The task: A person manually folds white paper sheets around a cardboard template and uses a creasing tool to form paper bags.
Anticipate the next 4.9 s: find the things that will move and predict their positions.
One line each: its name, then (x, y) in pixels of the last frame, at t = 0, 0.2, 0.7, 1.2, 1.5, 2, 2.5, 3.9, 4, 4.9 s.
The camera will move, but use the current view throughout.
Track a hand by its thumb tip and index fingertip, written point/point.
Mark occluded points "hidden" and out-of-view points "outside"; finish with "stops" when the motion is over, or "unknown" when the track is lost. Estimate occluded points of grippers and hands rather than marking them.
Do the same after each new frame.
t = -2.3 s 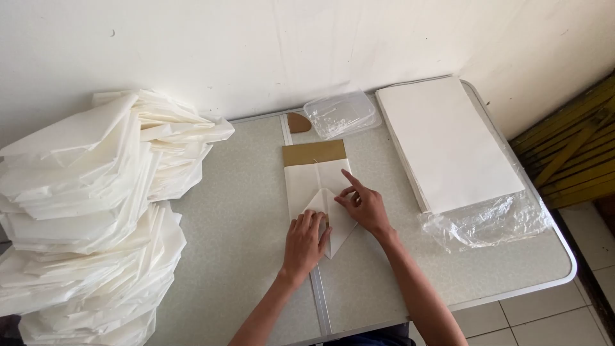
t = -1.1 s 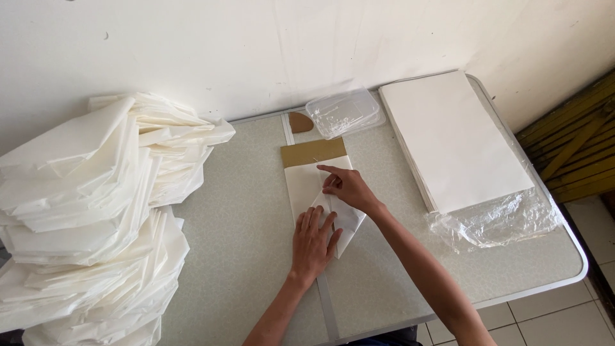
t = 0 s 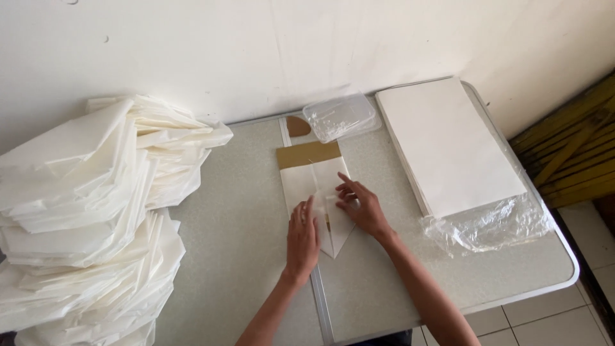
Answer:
left hand: (314, 217)/(314, 197) (316, 206)/(310, 183) (326, 199)/(326, 190) (323, 196)/(323, 194) (322, 205)/(324, 202) (324, 215)/(326, 213) (331, 217)/(329, 217) (328, 218)/(323, 219) (328, 217)/(322, 216) (326, 216)/(324, 213)
right hand: (339, 205)/(339, 173) (334, 202)/(336, 171) (331, 203)/(339, 173) (320, 203)/(332, 165) (325, 210)/(330, 175) (337, 209)/(335, 178) (334, 207)/(333, 180) (332, 208)/(330, 183) (332, 208)/(330, 185) (341, 245)/(331, 240)

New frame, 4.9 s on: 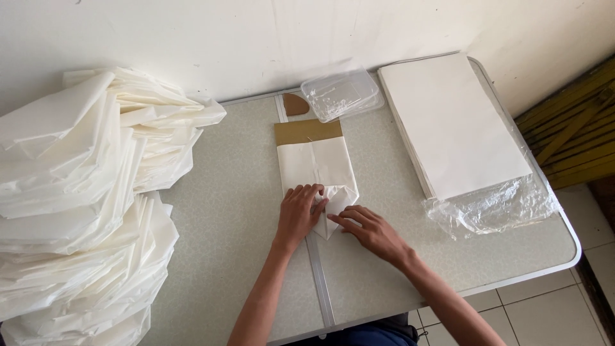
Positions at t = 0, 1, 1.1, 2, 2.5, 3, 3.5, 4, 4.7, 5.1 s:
left hand: (326, 198)/(323, 194) (323, 205)/(324, 201) (324, 204)/(323, 200) (324, 206)/(325, 194) (329, 204)/(323, 190) (326, 205)/(322, 206) (325, 199)/(316, 200) (326, 202)/(321, 187) (320, 219)/(320, 215) (322, 217)/(316, 212)
right hand: (342, 227)/(332, 222) (332, 236)/(317, 232) (333, 235)/(318, 231) (327, 201)/(332, 171) (329, 204)/(327, 175) (329, 204)/(330, 173) (329, 205)/(338, 166) (331, 202)/(334, 171) (334, 213)/(321, 189) (342, 209)/(360, 161)

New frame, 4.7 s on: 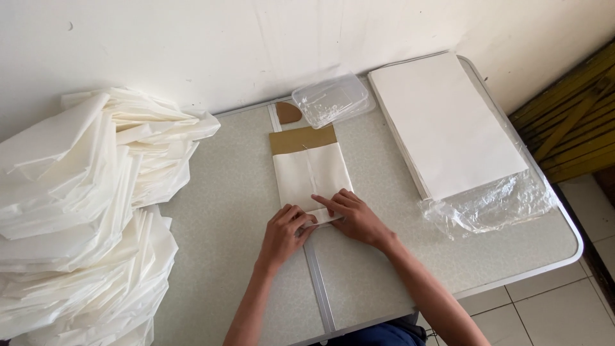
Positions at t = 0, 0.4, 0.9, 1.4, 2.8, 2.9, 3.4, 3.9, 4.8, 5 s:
folded white paper bag: (313, 185) (314, 185) (311, 187) (310, 191) (309, 184) (317, 188) (320, 198) (337, 187) (289, 198) (283, 190)
gold cardboard template: (303, 139) (303, 139) (298, 140) (296, 146) (253, 171) (259, 185) (260, 208) (247, 204) (310, 238) (310, 238)
left hand: (316, 225)/(315, 222) (317, 224)/(311, 219) (312, 222)/(277, 196) (281, 208)/(257, 198) (248, 210)/(258, 199) (218, 209)/(240, 196) (261, 204)/(262, 222) (218, 205)/(219, 224) (291, 219)/(290, 202) (289, 209)/(278, 193)
right hand: (329, 219)/(315, 196) (337, 215)/(353, 167) (343, 210)/(359, 161) (342, 209)/(354, 165) (359, 192)/(381, 161) (367, 187)/(387, 158) (366, 185)/(382, 157) (382, 175)/(398, 154) (313, 237)/(299, 223) (313, 234)/(336, 181)

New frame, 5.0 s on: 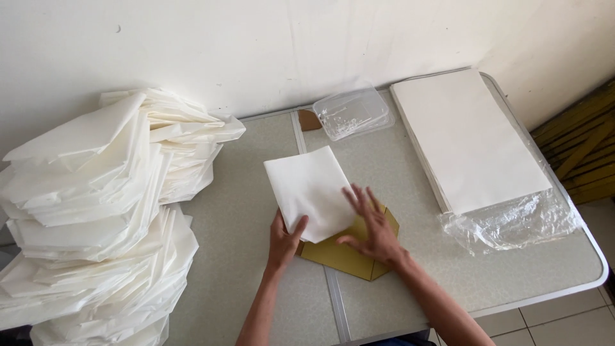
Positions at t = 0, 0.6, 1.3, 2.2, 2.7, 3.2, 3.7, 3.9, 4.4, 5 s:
folded white paper bag: (309, 193) (277, 175) (256, 147) (264, 143) stops
gold cardboard template: (348, 245) (348, 245) (342, 207) (365, 196) (359, 201) (371, 202) (349, 208) (348, 184) (349, 193) (355, 198)
white paper sheet: hidden hidden hidden (472, 141) (474, 144) (443, 137) (343, 168) (377, 194) (375, 224) (341, 233)
left hand: (310, 214)/(299, 197) (291, 209)/(290, 206) (329, 233)/(321, 212) (317, 219)/(318, 201) (337, 228)/(300, 207) (320, 230)/(318, 208) (297, 229)/(294, 210) (302, 218)/(297, 208) (296, 212)/(296, 207) (311, 220)/(299, 219)
right hand: (333, 240)/(360, 188) (288, 219)/(285, 183) (256, 175)/(255, 141) (417, 158)/(429, 135) (440, 171)/(439, 136) (403, 160)/(440, 144) (359, 196)/(353, 187) (361, 203)/(356, 204) (360, 186)/(383, 147) (359, 191)/(375, 148)

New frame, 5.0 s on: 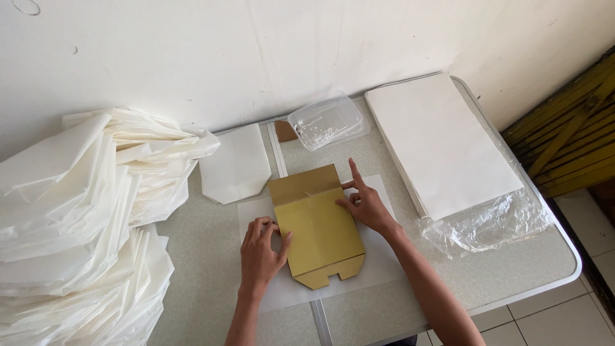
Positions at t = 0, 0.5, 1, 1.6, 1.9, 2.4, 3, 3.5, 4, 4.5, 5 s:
folded white paper bag: (234, 164) (234, 164) (234, 164) (234, 164) (233, 160) (224, 171) stops
gold cardboard template: (316, 225) (314, 219) (316, 217) stops
left hand: (291, 234)/(279, 233) (288, 226)/(275, 219) (295, 229)/(278, 209) (289, 223)/(278, 206) (267, 199)/(257, 184) (246, 203)/(234, 190) (290, 222)/(281, 206) (290, 221)/(282, 208) (291, 220)/(283, 208) stops
right hand: (338, 201)/(351, 158) (339, 200)/(351, 162) (340, 195)/(347, 168) (345, 195)/(350, 168) (347, 194)/(352, 169) stops

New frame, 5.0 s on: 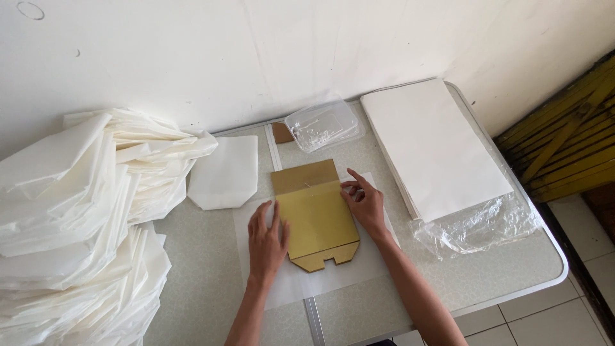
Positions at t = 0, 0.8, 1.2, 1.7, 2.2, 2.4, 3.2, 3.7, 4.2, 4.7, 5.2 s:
gold cardboard template: (314, 214) (315, 214) (315, 215) (308, 213) (302, 210) stops
white paper sheet: (315, 241) (317, 244) (316, 242) (310, 246) (302, 243) stops
left hand: (287, 222)/(280, 203) (317, 244)/(314, 216) (318, 244)/(315, 216) (319, 242)/(316, 214) (319, 242)/(314, 214) (319, 242)/(315, 213) (329, 201)/(334, 191) (329, 197)/(336, 188) stops
right hand: (344, 194)/(349, 170) (361, 211)/(378, 185) (356, 209)/(380, 172) (331, 217)/(336, 186) (325, 220)/(326, 195) (326, 221)/(326, 196) (327, 223)/(334, 189) (332, 192)/(345, 151) (343, 232)/(363, 178) (361, 278)/(375, 210) (350, 231)/(350, 195)

